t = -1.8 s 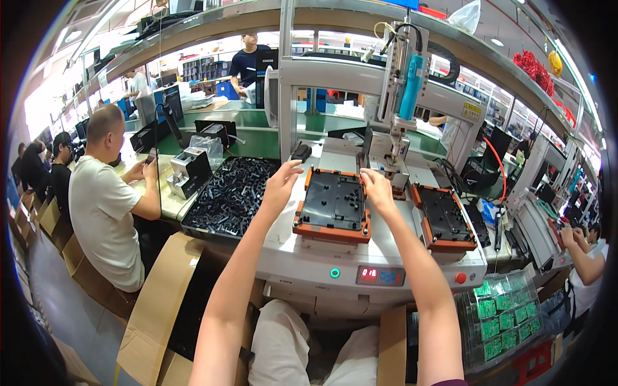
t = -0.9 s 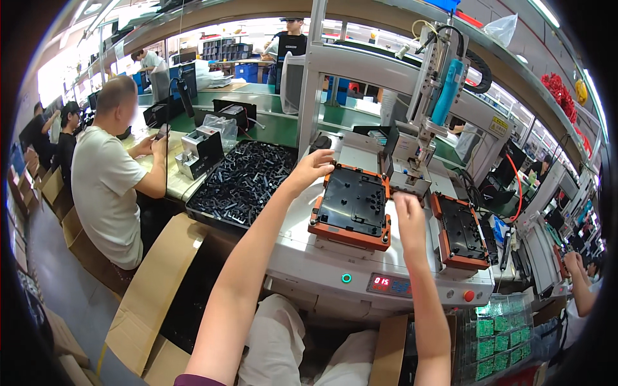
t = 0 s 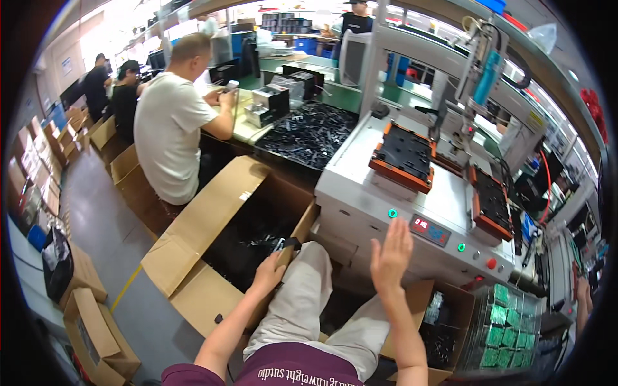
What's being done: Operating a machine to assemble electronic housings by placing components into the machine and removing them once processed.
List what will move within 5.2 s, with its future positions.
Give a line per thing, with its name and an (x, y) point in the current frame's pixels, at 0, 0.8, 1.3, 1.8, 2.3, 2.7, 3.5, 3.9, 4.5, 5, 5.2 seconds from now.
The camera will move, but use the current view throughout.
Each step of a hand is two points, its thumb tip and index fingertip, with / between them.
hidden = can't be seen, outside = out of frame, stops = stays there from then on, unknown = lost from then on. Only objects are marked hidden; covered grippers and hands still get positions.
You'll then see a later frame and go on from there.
black plastic housing: hidden hidden hidden hidden (269, 240) (366, 321) (368, 306) (373, 300) (350, 335) (373, 311) (357, 303)
small button strip: hidden hidden hidden hidden hidden hidden (416, 325) (361, 303) (375, 307) (386, 309) (377, 302)
left hand: (285, 268)/(281, 251) (263, 289)/(262, 287) (240, 249)/(232, 241) (207, 240)/(205, 237) (249, 249)/(247, 230) (344, 318)/(351, 306) (351, 320)/(354, 298) (351, 320)/(357, 298) (347, 325)/(355, 314) (342, 304)/(343, 289) (347, 314)/(348, 303)
right hand: (379, 241)/(399, 219) (382, 261)/(383, 248) (347, 329)/(346, 327) (343, 321)/(341, 319) (457, 315)/(459, 311) (441, 352)/(445, 351) (418, 325)/(422, 323) (359, 308)/(367, 305) (352, 318)/(365, 309) (392, 311)/(402, 306) (385, 306)/(395, 302)

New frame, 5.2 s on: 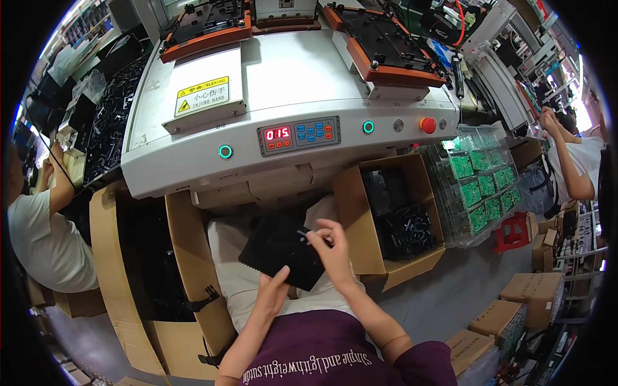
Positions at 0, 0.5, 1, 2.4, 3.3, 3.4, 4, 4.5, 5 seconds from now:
black plastic housing: (384, 39) (384, 39) (384, 39) (384, 39) (384, 39) (384, 39) (378, 44) (440, 28) (432, 59)
black plastic housing: (285, 249) (282, 271) (290, 272) (272, 264) (281, 270) (285, 269) (295, 269) (286, 253) (286, 244)
small button strip: (303, 235) (302, 265) (317, 270) hidden hidden hidden hidden hidden hidden
left hand: (284, 268)/(279, 250) (271, 270)/(267, 256) (281, 264)/(284, 249) (267, 271)/(267, 253) (269, 277)/(269, 262) (273, 276)/(272, 262) (283, 276)/(284, 266) (272, 269)/(281, 267) (268, 256)/(264, 232)
right hand: (315, 234)/(323, 221) (374, 196)/(389, 176) (368, 246)/(359, 244) (302, 261)/(300, 249) (523, 116)/(507, 112) (466, 65)/(465, 60) (400, 44)/(406, 57) (452, 26)/(455, 32) (447, 56)/(454, 58)

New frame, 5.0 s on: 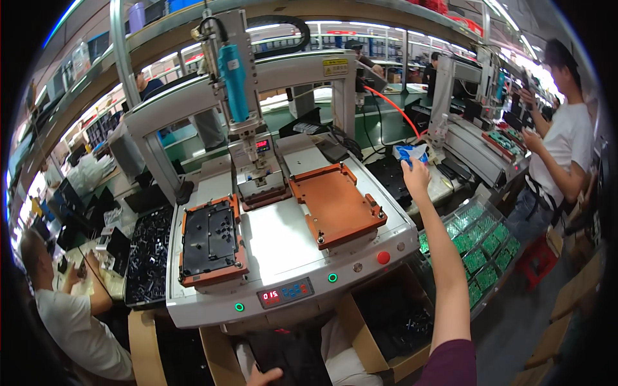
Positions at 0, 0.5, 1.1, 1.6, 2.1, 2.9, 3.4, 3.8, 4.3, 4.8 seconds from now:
black plastic housing: (290, 359) (338, 196) (332, 196) (324, 198) (306, 190) stops
black plastic housing: hidden hidden hidden hidden hidden hidden hidden hidden outside (283, 376)
left hand: (277, 368)/(276, 352) (316, 206)/(305, 190) (355, 232)/(341, 203) (353, 238)/(343, 204) (320, 293)/(317, 269) (215, 378)/(202, 378) outside outside/(191, 383) outside (296, 370)/(327, 365)
right hand: (401, 163)/(409, 160) (376, 179)/(368, 169) (367, 187)/(368, 190) (375, 206)/(374, 205) (342, 278)/(340, 266) (342, 299)/(340, 285) (358, 322)/(353, 316) (417, 302)/(415, 298) (382, 286)/(386, 286) (406, 320)/(415, 315)

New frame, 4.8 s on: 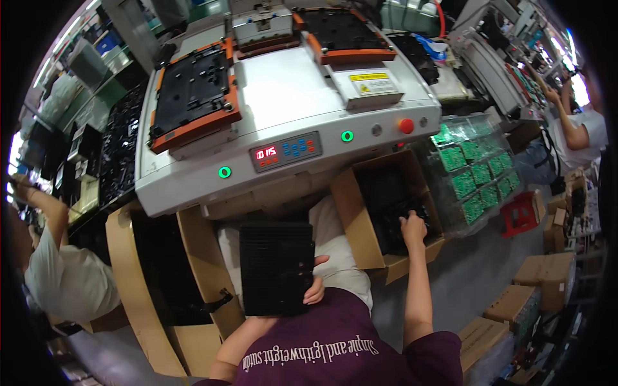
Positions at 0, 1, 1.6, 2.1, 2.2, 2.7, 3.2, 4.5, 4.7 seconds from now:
black plastic housing: (277, 268) (279, 268) (289, 256) (293, 257) (295, 258) (298, 259) (294, 260) (289, 266) (283, 262)
small black cover plate: hidden hidden hidden hidden hidden hidden hidden (300, 284) (298, 270)
small button strip: hidden (301, 249) (312, 251) (313, 253) (314, 253) (318, 255) (312, 256) hidden hidden
left hand: (292, 260)/(327, 256) (305, 253)/(311, 232) (284, 257)/(291, 246) (280, 262)/(279, 252) (282, 263)/(281, 253) (287, 263)/(287, 253) (283, 265)/(284, 256) (284, 246)/(295, 233) (267, 233)/(290, 242)
right hand: (402, 218)/(411, 215) (306, 256)/(307, 251) (312, 255)/(315, 246) (376, 176)/(384, 180) (367, 182)/(377, 186) (380, 180)/(386, 182) (364, 186)/(375, 181) (321, 292)/(291, 275) (316, 271)/(292, 258)

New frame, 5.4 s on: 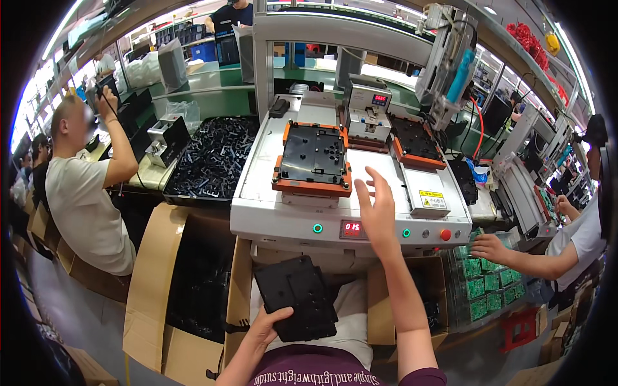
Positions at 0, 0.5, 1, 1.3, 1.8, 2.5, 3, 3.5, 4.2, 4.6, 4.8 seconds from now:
black plastic housing: (314, 154) (314, 154) (312, 147) (344, 132) (477, 174) (464, 177) stops
black plastic housing: (295, 298) (299, 303) (299, 309) (298, 307) (288, 299) (325, 264) (350, 182) (315, 153) (313, 156) (313, 144) (313, 144)
left hand: (290, 310)/(290, 292) (292, 312)/(291, 295) (292, 316)/(293, 300) (293, 313)/(292, 296) (279, 306)/(278, 291) (315, 276)/(312, 257) (294, 248)/(283, 215) (330, 191)/(328, 154) (324, 202)/(323, 168) (301, 215)/(303, 189) (250, 250)/(248, 236)
right hand: (358, 185)/(366, 172) (343, 171)/(349, 161) (331, 148)/(340, 143) (385, 147)/(381, 132) (489, 178)/(494, 174) (377, 265)/(371, 243) (384, 190)/(377, 184) (335, 145)/(340, 157) (341, 188)/(347, 180) (328, 224)/(333, 208) (317, 245)/(320, 231)

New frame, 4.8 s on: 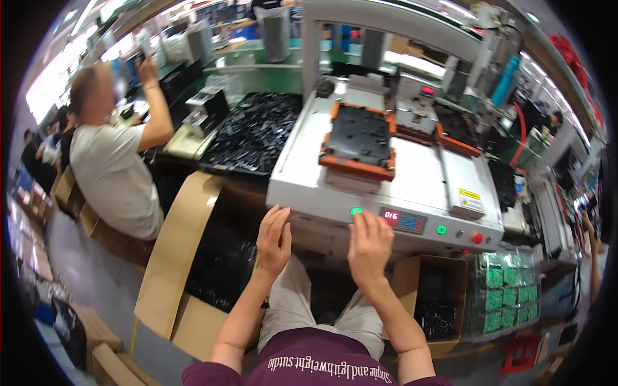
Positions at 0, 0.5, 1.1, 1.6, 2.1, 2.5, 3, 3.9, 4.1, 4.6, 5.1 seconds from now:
black plastic housing: hidden hidden hidden hidden (215, 252) (259, 281) (325, 293) (344, 305) (341, 313) (350, 322) (349, 295)
small button strip: hidden hidden hidden hidden hidden hidden hidden (340, 298) (346, 297) (358, 294) (368, 292)
left hand: (287, 224)/(287, 210) (244, 261)/(235, 257) (248, 259)/(248, 254) (229, 260)/(225, 253) (192, 245)/(189, 240) (268, 261)/(291, 250) (345, 282)/(374, 280) (358, 303)/(367, 300) (357, 318)/(365, 309) (354, 327)/(363, 322) (341, 291)/(339, 279)
right hand: (356, 228)/(361, 214) (336, 298)/(332, 292) (343, 310)/(341, 305) (454, 297)/(454, 294) (428, 316)/(433, 313) (439, 312)/(441, 313) (452, 311)/(452, 310) (346, 292)/(350, 285) (343, 298)/(347, 280) (358, 314)/(367, 304) (379, 284)/(383, 285)

